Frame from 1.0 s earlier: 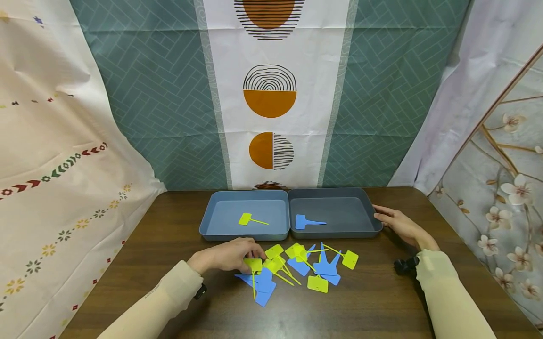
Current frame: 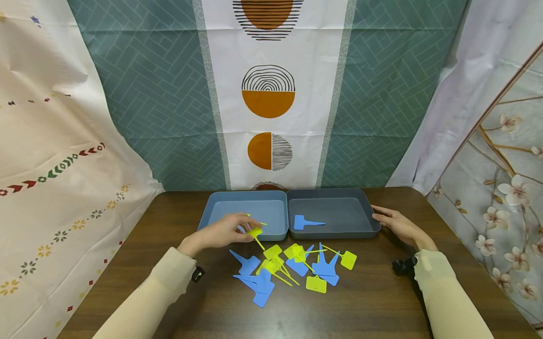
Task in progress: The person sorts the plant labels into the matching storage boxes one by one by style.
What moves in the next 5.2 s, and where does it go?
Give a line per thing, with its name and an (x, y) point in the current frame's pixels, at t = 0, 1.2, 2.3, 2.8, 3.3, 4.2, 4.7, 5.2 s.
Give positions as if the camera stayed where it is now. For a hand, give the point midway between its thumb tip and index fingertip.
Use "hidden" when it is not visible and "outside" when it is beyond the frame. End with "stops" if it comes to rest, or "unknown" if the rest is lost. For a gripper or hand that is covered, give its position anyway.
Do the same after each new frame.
yellow-green plant label with thin stem: (255, 234) (245, 201) (243, 207) (236, 221) stops
left hand: (254, 233) (243, 201) (239, 204) (239, 209) (239, 208) (251, 206) (256, 214) (259, 221)

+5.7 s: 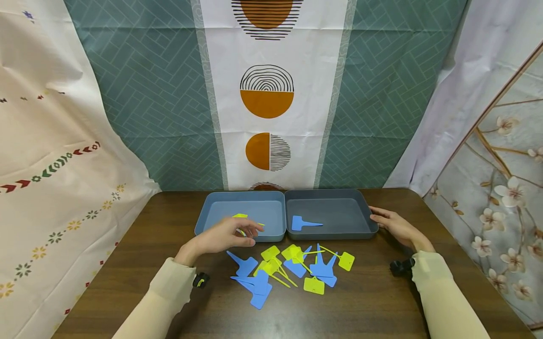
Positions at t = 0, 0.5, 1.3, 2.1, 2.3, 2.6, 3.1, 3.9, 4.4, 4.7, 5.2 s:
blue T-shaped plant label: (258, 281) (258, 281) (258, 281) (262, 277) (261, 276) (261, 277) (260, 274) (265, 260) (274, 245) (281, 234) (288, 222)
left hand: (257, 238) (259, 264) (265, 279) (266, 277) (266, 277) (265, 272) (264, 267) (268, 254) (278, 240) (285, 228) (291, 216)

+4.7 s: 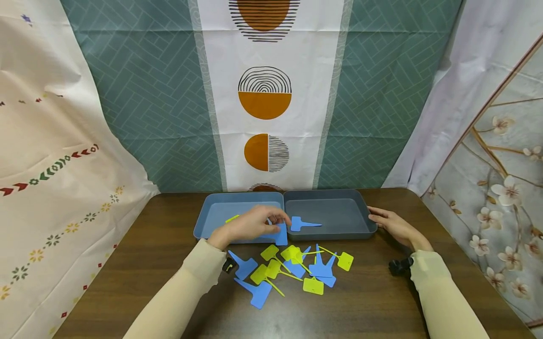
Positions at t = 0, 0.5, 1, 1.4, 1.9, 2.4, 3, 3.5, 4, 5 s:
blue T-shaped plant label: (280, 234) (286, 223) (297, 212) (302, 211) (310, 208) (315, 211) (323, 220) (323, 223) (322, 231) (317, 229)
left hand: (284, 229) (290, 216) (302, 207) (307, 206) (314, 202) (319, 205) (326, 212) (326, 213) (324, 211) (330, 226)

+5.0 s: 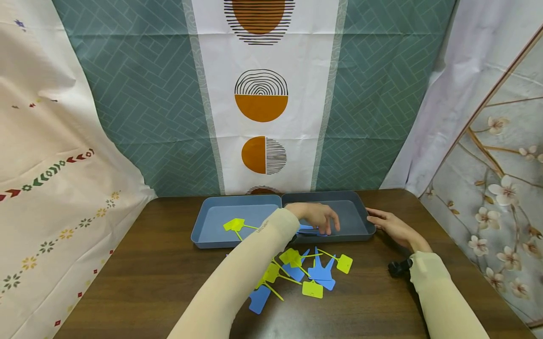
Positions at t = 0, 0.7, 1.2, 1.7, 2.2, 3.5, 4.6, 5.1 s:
left hand: (328, 228) (327, 226) (328, 221) (318, 215) (297, 215) (272, 241) (274, 273) (274, 276)

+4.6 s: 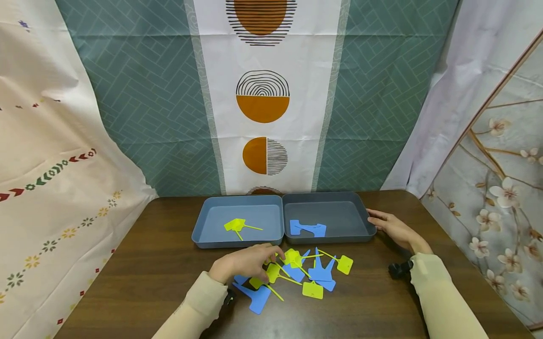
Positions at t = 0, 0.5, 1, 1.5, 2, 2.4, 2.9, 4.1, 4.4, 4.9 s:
yellow-green plant label with thin stem: (273, 272) (273, 273) (275, 270) (272, 259) (275, 260) (274, 257) (268, 246) (237, 213) (234, 208) (227, 208)
left hand: (274, 273) (275, 276) (276, 273) (277, 263) (275, 257) (273, 255) (266, 243) (236, 208) (233, 203) (227, 203)

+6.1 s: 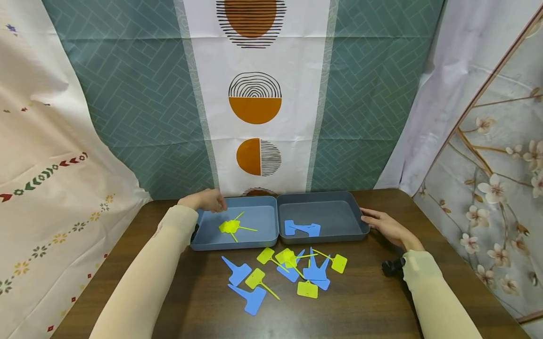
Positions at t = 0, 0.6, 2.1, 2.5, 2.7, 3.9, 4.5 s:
left hand: (221, 211) (229, 208) (242, 246) (241, 258) (242, 264) (237, 275) (242, 262)

